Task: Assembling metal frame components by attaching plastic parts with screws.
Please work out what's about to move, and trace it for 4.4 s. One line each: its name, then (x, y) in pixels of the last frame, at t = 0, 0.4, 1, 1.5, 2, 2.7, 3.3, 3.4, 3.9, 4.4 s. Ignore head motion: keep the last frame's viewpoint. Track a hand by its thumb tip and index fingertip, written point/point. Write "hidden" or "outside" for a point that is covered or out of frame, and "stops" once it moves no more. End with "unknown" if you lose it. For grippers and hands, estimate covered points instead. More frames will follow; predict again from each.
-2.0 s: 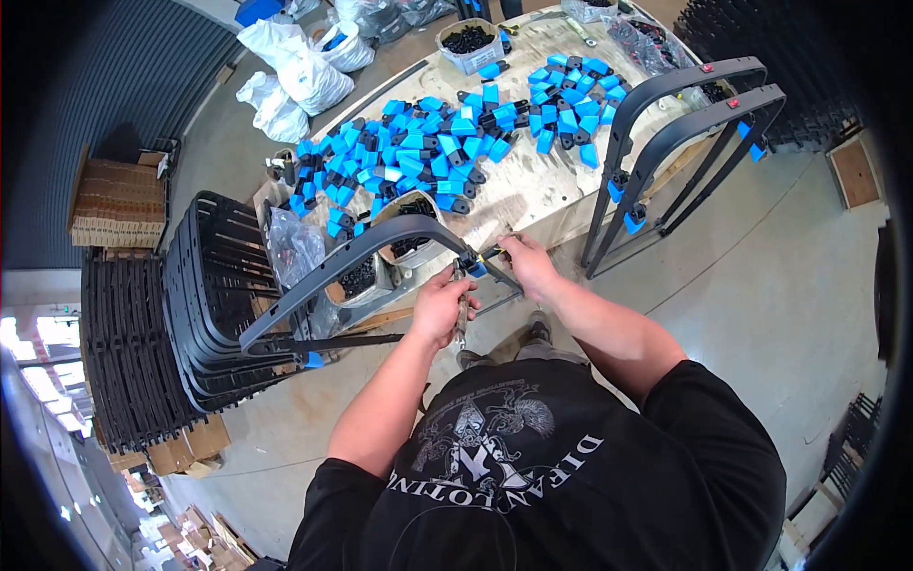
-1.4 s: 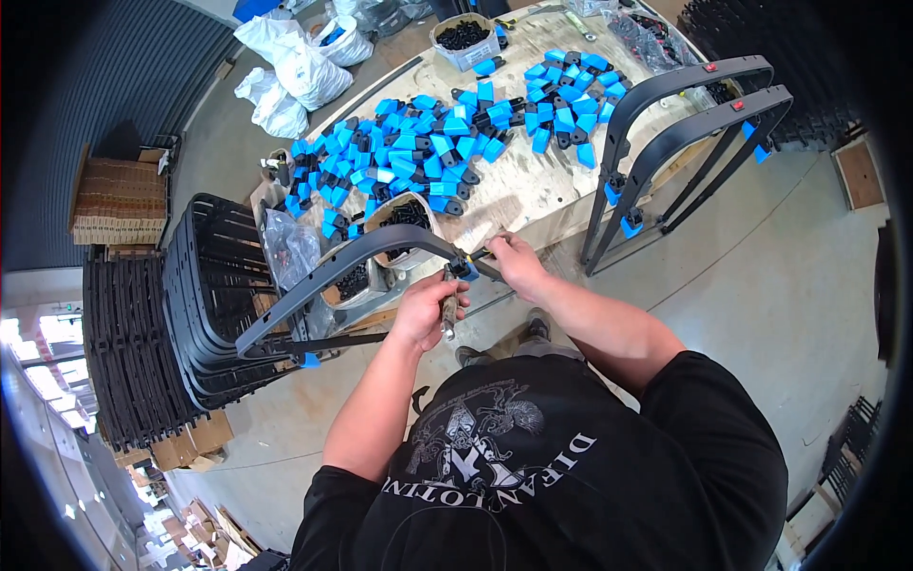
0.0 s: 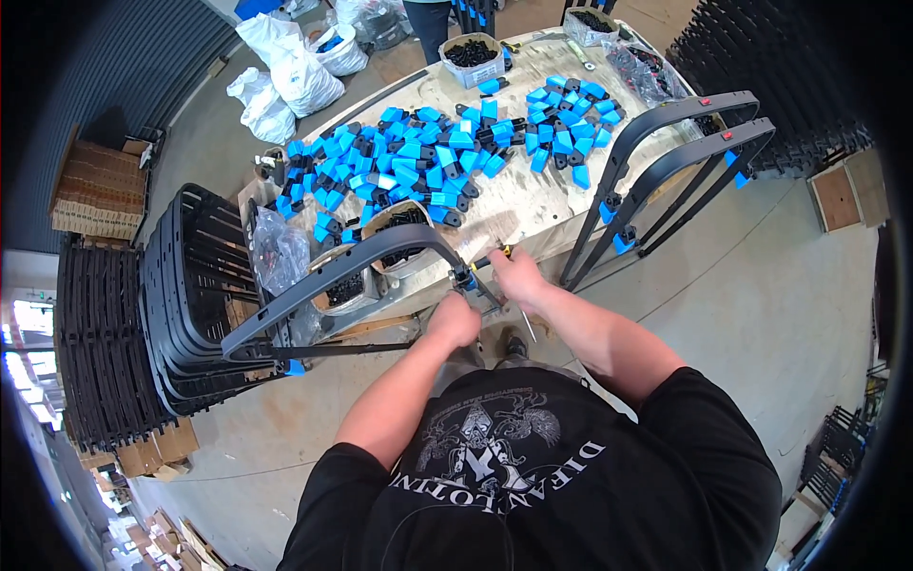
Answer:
metal ratchet wrench: (465, 303) (469, 321) (473, 311) (465, 310) (467, 298) (410, 310) (333, 318) hidden hidden hidden
yellow and black T-handle hex key: (504, 254) (501, 257) (499, 254) (505, 255) (499, 257) (497, 258) (463, 332) (400, 322) (335, 266) (335, 266)
left hand: (472, 316)/(475, 311) (474, 306)/(473, 308) (475, 308)/(470, 304) (478, 300)/(476, 303) (482, 307)/(475, 306) (429, 318)/(425, 313) (342, 332)/(327, 320) (348, 353)/(342, 342) (312, 372)/(305, 367) (305, 351)/(301, 354)
right hand: (486, 259)/(496, 265) (482, 264)/(501, 266) (479, 266)/(492, 268) (480, 265)/(501, 263) (482, 276)/(498, 272) (491, 275)/(504, 244) (454, 342)/(459, 325) (395, 327)/(396, 312) (444, 318)/(460, 307) (471, 279)/(494, 273)

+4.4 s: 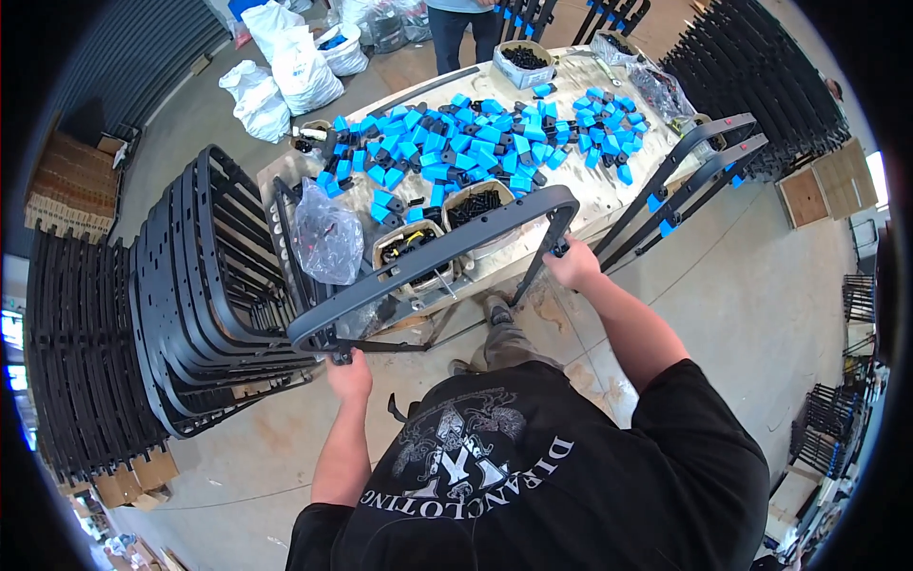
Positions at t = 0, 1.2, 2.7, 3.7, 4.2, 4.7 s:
left hand: (355, 349)/(345, 355) (364, 357)/(343, 353) (369, 354)/(351, 343) (333, 240)/(330, 235) (334, 238)/(330, 229) (364, 269)/(360, 248)
right hand: (546, 259)/(561, 255) (553, 261)/(564, 241) (493, 122)/(493, 103) (391, 211)/(393, 205) (392, 223)/(393, 210) (390, 213)/(392, 201)

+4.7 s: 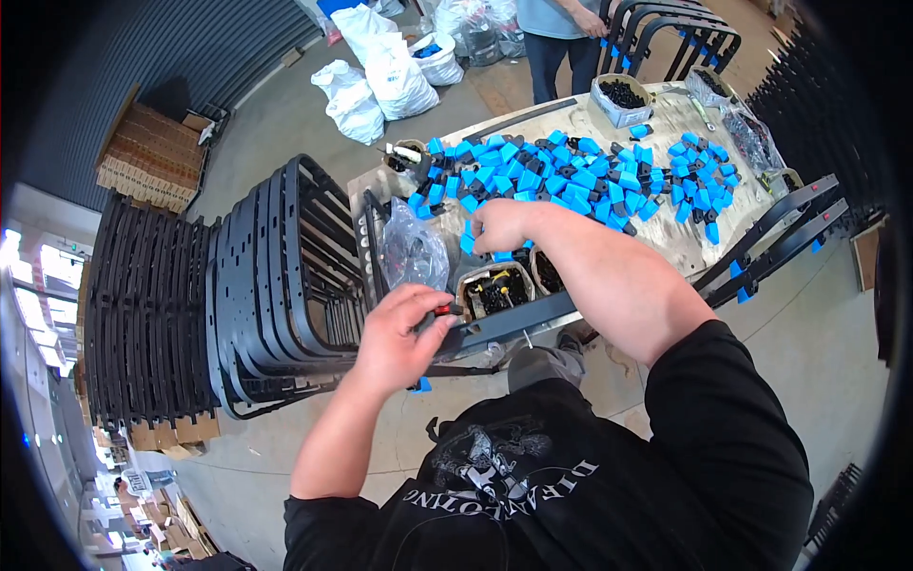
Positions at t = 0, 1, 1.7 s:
small red and black plastic clip: (445, 310) (473, 327) (477, 324)
left hand: (449, 322)/(447, 302) (471, 341)/(469, 318) (470, 352)/(461, 306)

